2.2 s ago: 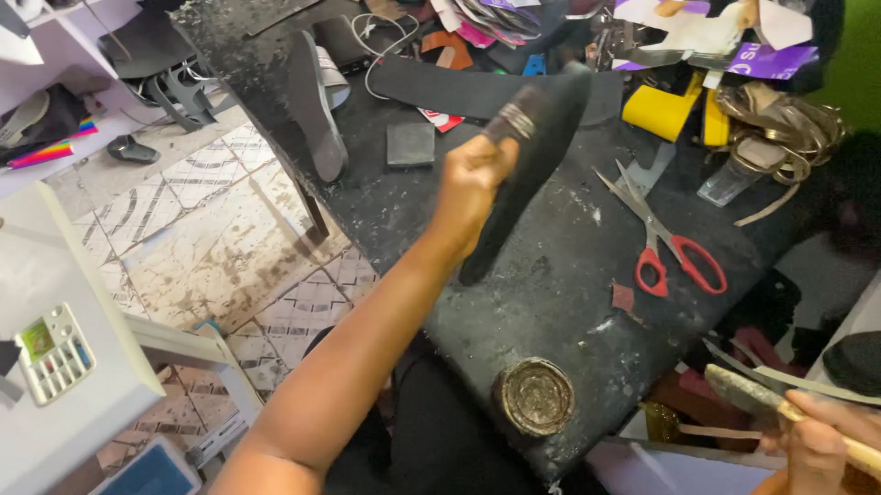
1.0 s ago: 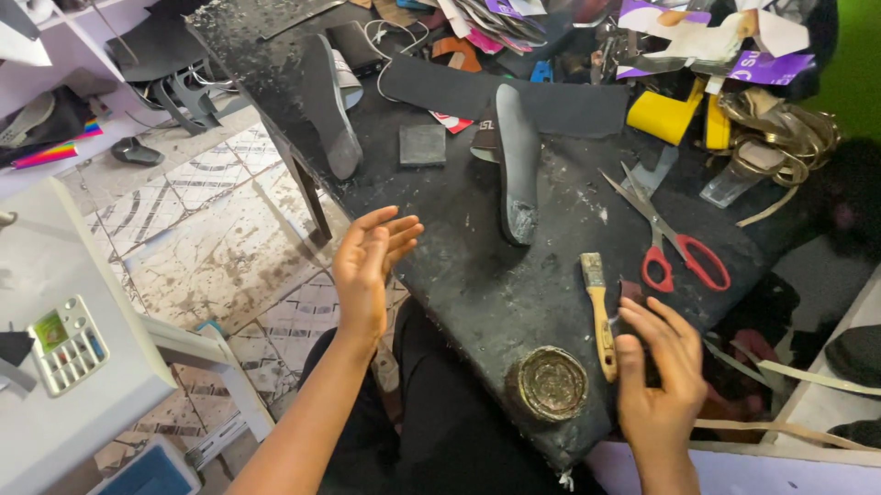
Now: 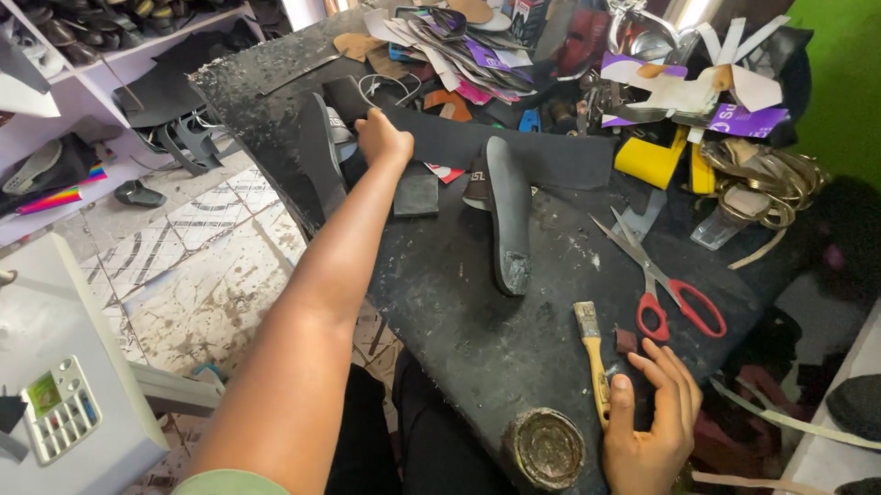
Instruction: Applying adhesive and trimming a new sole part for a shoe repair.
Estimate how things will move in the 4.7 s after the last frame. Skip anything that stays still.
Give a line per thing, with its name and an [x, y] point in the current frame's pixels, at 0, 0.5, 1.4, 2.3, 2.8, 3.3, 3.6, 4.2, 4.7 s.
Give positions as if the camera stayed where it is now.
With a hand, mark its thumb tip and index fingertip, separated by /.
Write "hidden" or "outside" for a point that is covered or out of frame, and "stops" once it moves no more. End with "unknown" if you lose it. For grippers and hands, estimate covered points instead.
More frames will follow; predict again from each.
long black rubber sole strip: [496, 148] [443, 103] [383, 369] [263, 389] [237, 424] [237, 416] [229, 470] outside outside
red-handled scissors: [652, 274] [652, 274] [652, 274] [645, 275] [648, 278] [724, 298] [622, 290] stops
left hand: [400, 135]/[376, 114] [350, 78]/[328, 57] [260, 413]/[263, 373] [159, 479]/[208, 428] outside/[165, 440] [96, 484]/[141, 433] [95, 488]/[146, 424] [277, 469]/[311, 405] outside
right hand: [619, 375]/[633, 360] [614, 372]/[626, 358] [645, 387]/[648, 377] [645, 313]/[679, 292] [658, 308]/[683, 308] [705, 306]/[709, 295] [681, 309]/[687, 292] [552, 480]/[653, 473] outside

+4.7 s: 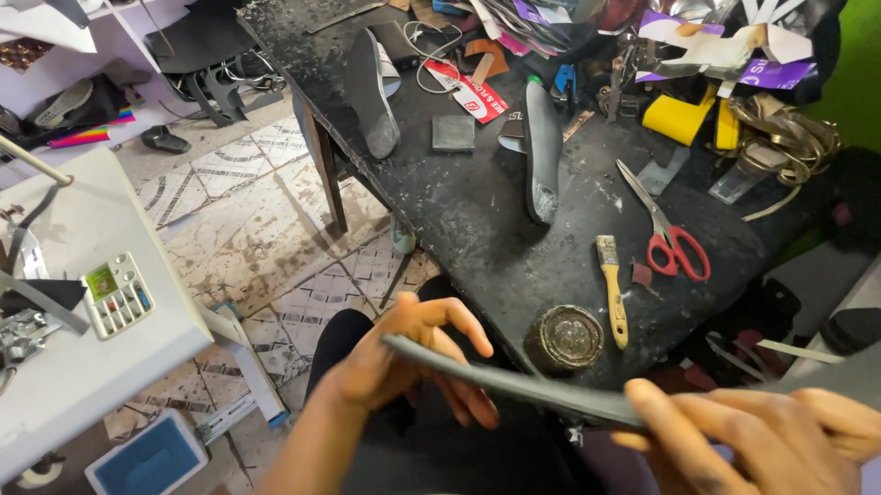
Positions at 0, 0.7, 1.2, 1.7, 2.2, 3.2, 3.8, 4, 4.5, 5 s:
long black rubber sole strip: [606, 404] [595, 408] [669, 364] [704, 318] [720, 305] [727, 300] [549, 337] [510, 347] [477, 342] [483, 362]
small square rubber piece: [453, 132] [453, 132] [453, 132] [453, 132] [453, 132] [473, 111] [407, 247] [398, 283] [383, 309] [376, 350]
left hand: [428, 310]/[477, 345] [495, 164]/[511, 167] [529, 142]/[533, 156] [499, 162]/[503, 150] [484, 147]/[431, 97] [458, 132]/[411, 112] [367, 237]/[405, 233] [349, 268]/[384, 268] [335, 300]/[374, 303] [329, 346]/[387, 326]
right hand: [642, 434]/[644, 390] [692, 425]/[703, 388] [754, 405]/[758, 418] [686, 344]/[740, 328] [678, 353]/[759, 325] [684, 346]/[763, 307] [601, 390]/[623, 285] [573, 384]/[558, 290] [558, 367]/[534, 283] [568, 374]/[542, 293]

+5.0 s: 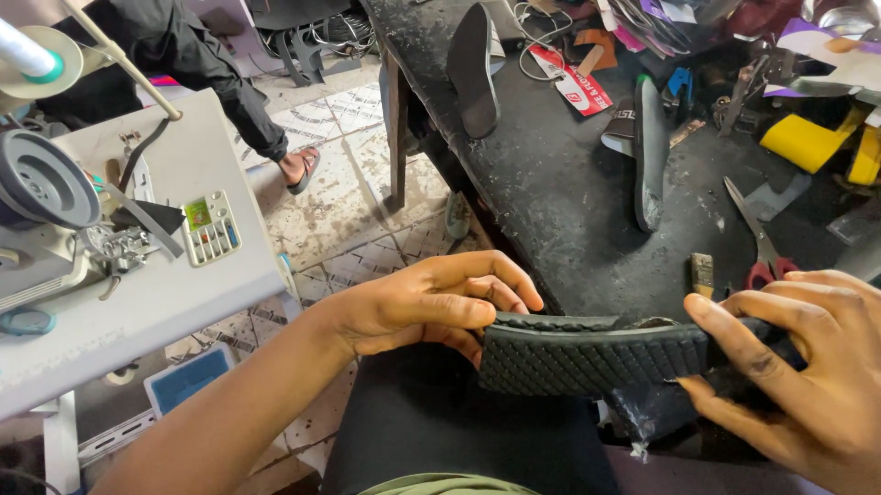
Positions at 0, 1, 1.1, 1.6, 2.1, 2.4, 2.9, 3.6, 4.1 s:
long black rubber sole strip: [626, 357] [635, 390] [635, 390] [623, 404] [620, 398] [610, 396] [610, 391] [610, 358] [606, 358]
small square rubber piece: [557, 323] [536, 380] [535, 378] [526, 393] [522, 391] [520, 379] [521, 370] [515, 322] [508, 325]
left hand: [491, 310]/[532, 303] [465, 390]/[559, 364] [465, 388]/[558, 364] [449, 400]/[567, 372] [443, 400]/[557, 377] [443, 383]/[554, 364] [450, 374]/[548, 360] [522, 396]/[549, 322] [523, 389]/[547, 339]
right hand: [694, 388]/[694, 301] [674, 406]/[663, 333] [674, 405]/[665, 331] [669, 416]/[652, 342] [657, 412]/[646, 337] [663, 419]/[649, 328] [662, 414]/[649, 321] [658, 394]/[640, 294] [655, 394]/[635, 294]

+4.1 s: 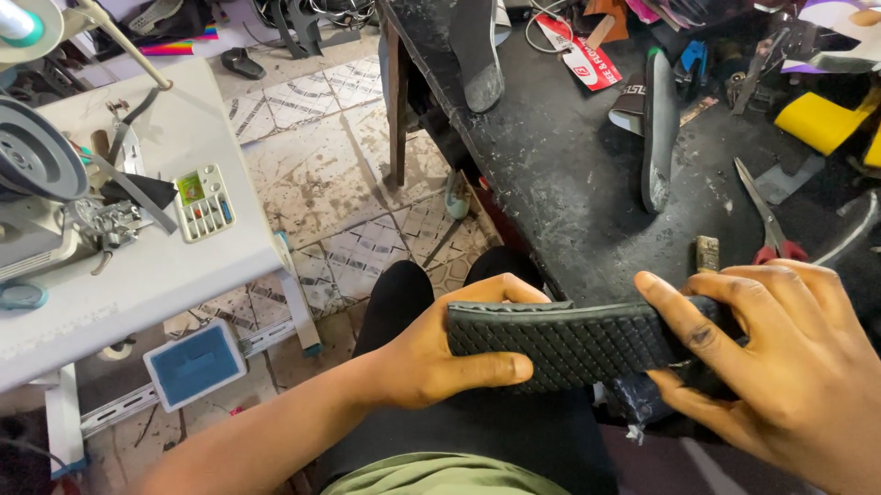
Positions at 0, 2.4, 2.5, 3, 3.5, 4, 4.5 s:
long black rubber sole strip: [613, 341] [518, 258] [519, 257] [504, 239] [526, 254] [576, 204] [605, 222]
red-handled scissors: [771, 226] [774, 383] [627, 400] [587, 429] [579, 411] [622, 420] [628, 413]
small square rubber piece: [512, 307] hidden hidden hidden hidden [483, 274] [513, 303]
left hand: [527, 372]/[552, 321] [444, 280]/[453, 247] [448, 277]/[460, 241] [438, 262]/[450, 213] [458, 291]/[467, 237] [507, 300]/[516, 251] [507, 314]/[539, 275]
right hand: [660, 378]/[644, 276] [724, 428]/[692, 425] [660, 464]/[611, 422] [588, 468]/[587, 468] [607, 458]/[572, 449] [625, 454]/[619, 433] [667, 460]/[643, 476]

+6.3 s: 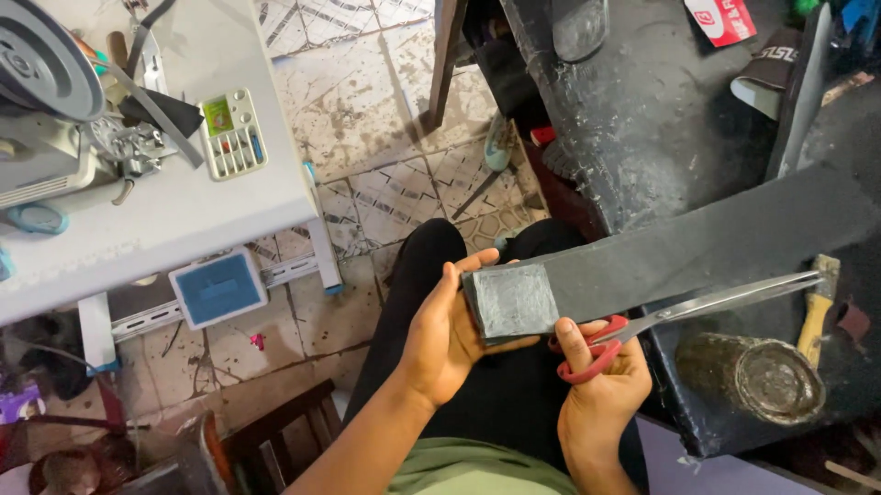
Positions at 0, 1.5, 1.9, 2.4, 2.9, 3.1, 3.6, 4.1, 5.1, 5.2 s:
long black rubber sole strip: [674, 253] [682, 265] [667, 259] [659, 261] stops
red-handled scissors: [658, 318] [492, 304] [490, 298] [495, 295] [495, 295] [494, 294] [494, 295] [495, 297] [491, 303] [489, 303]
small square rubber piece: [513, 301] [488, 273] stops
left hand: [446, 263]/[493, 253] [448, 249]/[494, 245] [447, 246]/[493, 241] [446, 247]/[491, 244] [447, 249]/[493, 243] [448, 249]/[493, 244] [449, 250]/[494, 245] [448, 251]/[493, 245] [454, 255]/[491, 245] [468, 265]/[492, 247]
right hand: [564, 324]/[580, 328] [534, 326]/[530, 285] [529, 319]/[525, 278] [527, 319]/[528, 277] [527, 318]/[527, 273] [527, 316]/[530, 271] [529, 317]/[527, 275] [528, 319]/[531, 276] [528, 321]/[527, 281] [531, 320]/[526, 281]

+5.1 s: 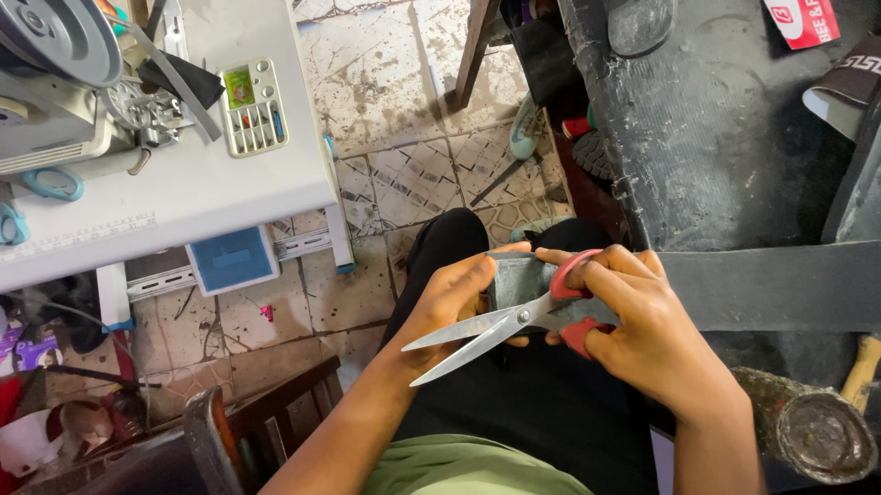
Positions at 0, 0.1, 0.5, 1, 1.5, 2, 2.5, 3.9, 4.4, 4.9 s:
red-handled scissors: [523, 316] [521, 316] [517, 318] [666, 349] [676, 419] [666, 318] [674, 316] [619, 453] [593, 403] [589, 406]
small square rubber piece: [519, 282] [520, 280] [517, 282] [535, 297] [531, 294] [529, 295] [530, 292] [544, 278] stops
left hand: [488, 260]/[527, 250] [502, 273]/[527, 253] [504, 280]/[523, 275] [507, 281]/[526, 278] [505, 276]/[525, 276] [503, 277]/[520, 274] [504, 275]/[522, 272] [518, 261]/[531, 261] stops
right hand: [562, 339]/[567, 298] [565, 339]/[566, 298] [559, 343]/[566, 304] [643, 440]/[615, 404] [628, 485]/[618, 464] [590, 358]/[599, 357] [599, 353]/[605, 355] outside [620, 445]/[583, 480] [607, 447]/[573, 478]

